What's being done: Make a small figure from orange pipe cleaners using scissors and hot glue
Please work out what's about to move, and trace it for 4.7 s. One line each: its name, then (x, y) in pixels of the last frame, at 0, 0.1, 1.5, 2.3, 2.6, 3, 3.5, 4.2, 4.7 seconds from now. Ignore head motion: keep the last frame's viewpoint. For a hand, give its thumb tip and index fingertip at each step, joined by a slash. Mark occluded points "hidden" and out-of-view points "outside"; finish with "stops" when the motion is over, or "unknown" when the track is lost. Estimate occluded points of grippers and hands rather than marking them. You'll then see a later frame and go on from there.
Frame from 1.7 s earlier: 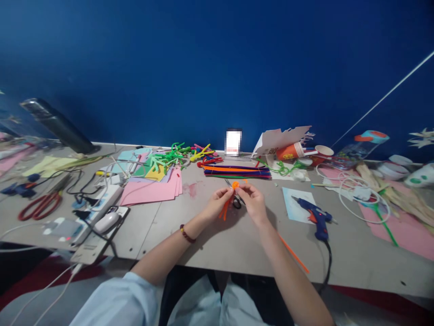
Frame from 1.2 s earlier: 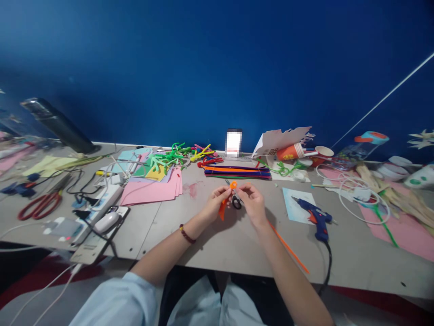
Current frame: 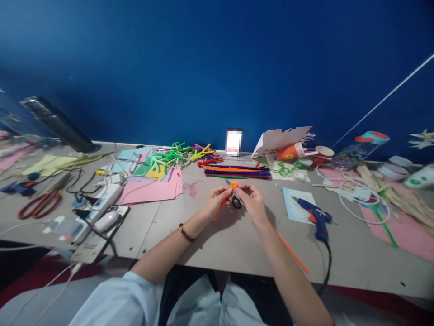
left hand: (233, 190)/(235, 193) (234, 190)/(234, 195) (229, 194)/(228, 201) (230, 193)/(233, 195) (230, 190)/(230, 185) (233, 189)/(229, 186) (231, 190)/(231, 184) (231, 186)/(230, 188) (231, 187)/(233, 191)

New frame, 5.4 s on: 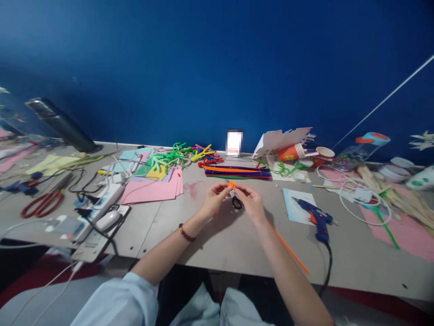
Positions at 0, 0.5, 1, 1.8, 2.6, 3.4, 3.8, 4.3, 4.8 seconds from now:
left hand: (233, 188)/(231, 187) (232, 187)/(233, 192) (232, 185)/(234, 193) (234, 188)/(234, 191) (232, 186)/(229, 194) (230, 189)/(231, 195) (232, 187)/(234, 191) (232, 186)/(231, 193) (232, 188)/(232, 196)

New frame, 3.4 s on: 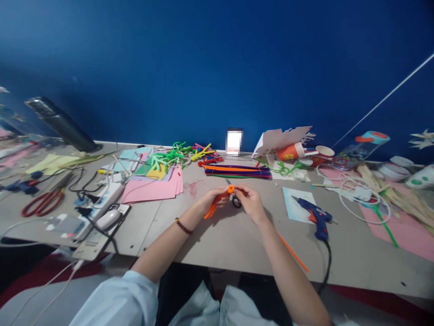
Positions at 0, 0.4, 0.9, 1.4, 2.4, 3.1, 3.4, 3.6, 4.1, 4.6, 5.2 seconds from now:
left hand: (230, 188)/(231, 194) (231, 186)/(234, 190) (232, 185)/(231, 192) (232, 187)/(232, 194) (235, 187)/(232, 186) (232, 186)/(233, 193) (232, 185)/(234, 189) (235, 189)/(232, 185) (233, 187)/(234, 189) (234, 187)/(236, 191) (234, 188)/(232, 185)

